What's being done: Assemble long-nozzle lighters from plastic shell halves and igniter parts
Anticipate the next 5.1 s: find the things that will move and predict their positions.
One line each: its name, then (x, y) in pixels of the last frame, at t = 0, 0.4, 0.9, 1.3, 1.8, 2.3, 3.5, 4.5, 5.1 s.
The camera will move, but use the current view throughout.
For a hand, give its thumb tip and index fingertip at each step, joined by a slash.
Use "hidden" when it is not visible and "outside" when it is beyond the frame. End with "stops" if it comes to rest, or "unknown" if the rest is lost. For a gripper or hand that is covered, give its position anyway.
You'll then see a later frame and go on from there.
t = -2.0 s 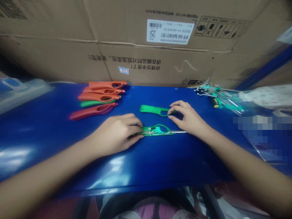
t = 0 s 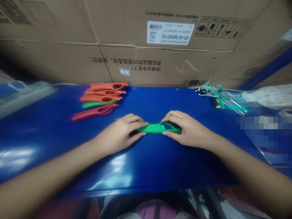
green lighter shell half: (155, 128) (156, 128) (155, 127) (155, 129) (153, 127) (152, 126) (151, 131) (142, 120) (146, 130)
green lighter body with metal nozzle: (155, 131) (156, 131) (155, 130) (155, 131) (153, 129) (152, 128) (151, 133) (143, 121) (147, 131)
teal nozzle collar: hidden hidden hidden hidden hidden hidden hidden (180, 113) (167, 127)
left hand: (145, 133)/(151, 126) (145, 133)/(152, 126) (144, 134)/(150, 126) (145, 134)/(150, 128) (144, 133)/(147, 125) (145, 132)/(148, 128) (149, 140)/(149, 132) (141, 126)/(143, 120) (145, 136)/(150, 130)
right hand: (164, 133)/(162, 125) (165, 133)/(163, 126) (164, 133)/(162, 125) (163, 135)/(162, 126) (164, 131)/(160, 125) (164, 131)/(160, 125) (162, 135)/(157, 131) (177, 117)/(175, 111) (166, 131)/(160, 123)

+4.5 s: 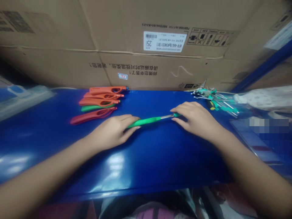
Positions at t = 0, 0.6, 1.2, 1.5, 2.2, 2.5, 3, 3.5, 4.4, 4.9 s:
green lighter shell half: (140, 122) (143, 132) (143, 132) (143, 136) (145, 124) (145, 123) (147, 127) (148, 125) (149, 128) (152, 128)
green lighter body with metal nozzle: (141, 123) (144, 133) (144, 133) (144, 137) (146, 126) (146, 124) (148, 128) (149, 126) (151, 128) (153, 129)
teal nozzle collar: (176, 115) (163, 129) (165, 129) (163, 133) (168, 122) (169, 121) (169, 126) (169, 123) (171, 124) (172, 124)
black and yellow screwdriver: (211, 105) (211, 105) (211, 105) (211, 105) (211, 105) (211, 105) (211, 105) (211, 105) (227, 88) (218, 86)
left hand: (138, 128)/(141, 122) (143, 138)/(147, 131) (146, 140)/(140, 143) (144, 141)/(145, 137) (143, 131)/(146, 122) (142, 129)/(146, 121) (141, 133)/(142, 124) (140, 130)/(142, 123) (139, 134)/(145, 125) (141, 135)/(147, 128)
right hand: (174, 119)/(171, 113) (163, 133)/(157, 125) (165, 132)/(162, 131) (162, 134)/(161, 133) (168, 126)/(165, 123) (168, 125)/(165, 121) (167, 128)/(169, 127) (166, 127)/(167, 123) (226, 86)/(225, 91) (219, 77)/(220, 82)

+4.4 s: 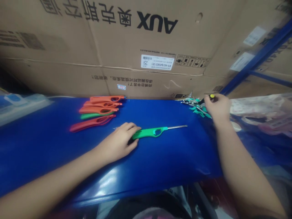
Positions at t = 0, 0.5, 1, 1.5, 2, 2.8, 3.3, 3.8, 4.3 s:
green lighter shell half: (146, 133) (149, 133) (153, 140) (150, 141) (150, 142) (155, 139) stops
green lighter body with metal nozzle: (148, 133) (150, 134) (153, 140) (150, 142) (150, 142) (155, 139) stops
teal nozzle collar: (165, 128) (166, 129) hidden hidden hidden (171, 133) hidden hidden hidden
black and yellow screwdriver: (207, 99) (200, 97) (148, 113) (132, 118) (135, 118) (166, 113) (165, 115) (166, 116) (167, 121)
small silver screw: hidden hidden hidden hidden (115, 127) (145, 126) (144, 136) (145, 138) (148, 145)
left hand: (138, 139)/(143, 131) (139, 140)/(144, 133) (144, 149)/(150, 138) (143, 150)/(149, 141) (143, 150)/(149, 141) (147, 149)/(153, 135) (146, 137)/(146, 137) (146, 140)/(147, 140) (150, 149)/(152, 148)
right hand: (206, 97)/(206, 101) (200, 91)/(201, 95) (145, 111)/(146, 112) (131, 117)/(132, 118) (135, 116)/(136, 117) (168, 104)/(169, 107) (165, 110)/(166, 111) (165, 111)/(167, 111) (160, 127)/(169, 107)

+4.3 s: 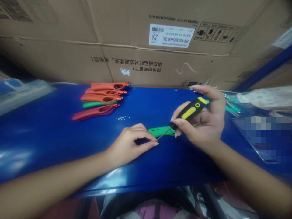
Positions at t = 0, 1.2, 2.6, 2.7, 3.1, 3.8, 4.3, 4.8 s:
green lighter shell half: (162, 131) (164, 131) (163, 132) (163, 132) (163, 131) (174, 133) (172, 130) (173, 130)
green lighter body with metal nozzle: (162, 132) (164, 133) (163, 133) (163, 133) (163, 133) (174, 134) (173, 132) (173, 132)
black and yellow screwdriver: (186, 114) (184, 109) (173, 117) (173, 116) (169, 113) (179, 107) (181, 111) (189, 111)
small silver screw: (156, 141) (154, 132) (152, 135) (153, 134) (153, 134) (168, 134) (169, 132) (171, 132)
left hand: (157, 144)/(160, 143) (155, 136)/(157, 135) (154, 139)/(158, 130) (154, 140)/(158, 130) (154, 140)/(158, 130) (163, 141)/(169, 130) (165, 140)/(171, 131) (166, 140)/(171, 131)
right hand: (173, 121)/(190, 95) (173, 119)/(195, 88) (165, 128)/(183, 103) (165, 127)/(180, 102) (165, 127)/(172, 95) (173, 113)/(173, 94) (184, 111)/(179, 91) (180, 116)/(182, 96)

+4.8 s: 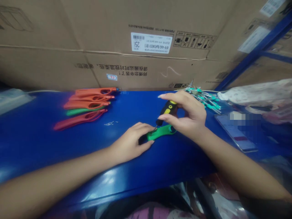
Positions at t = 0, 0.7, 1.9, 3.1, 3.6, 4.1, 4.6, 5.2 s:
black and yellow screwdriver: (167, 112) (166, 113) (164, 113) (161, 115) (167, 115) (161, 114) stops
right hand: (159, 118)/(159, 99) (160, 120)/(156, 102) (166, 113)/(158, 102) (164, 114)/(153, 99) (165, 108)/(164, 104) (165, 113)/(155, 99) (164, 110)/(158, 96) (167, 115)/(154, 100)

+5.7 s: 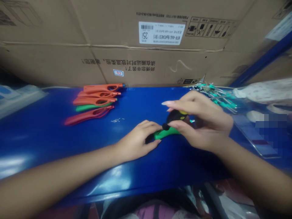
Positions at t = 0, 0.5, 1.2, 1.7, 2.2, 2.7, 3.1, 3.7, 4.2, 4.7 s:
black and yellow screwdriver: (173, 118) (176, 113) (174, 114) (171, 116) (170, 111) (174, 115) (176, 110) (170, 115) (170, 114) (168, 113)
right hand: (171, 125)/(166, 104) (175, 115)/(166, 95) (173, 120)/(169, 103) (168, 126)/(165, 107) (176, 112)/(162, 97) (175, 118)/(168, 106) (171, 111)/(169, 95) (175, 117)/(160, 99) (169, 118)/(161, 96) (168, 117)/(159, 105)

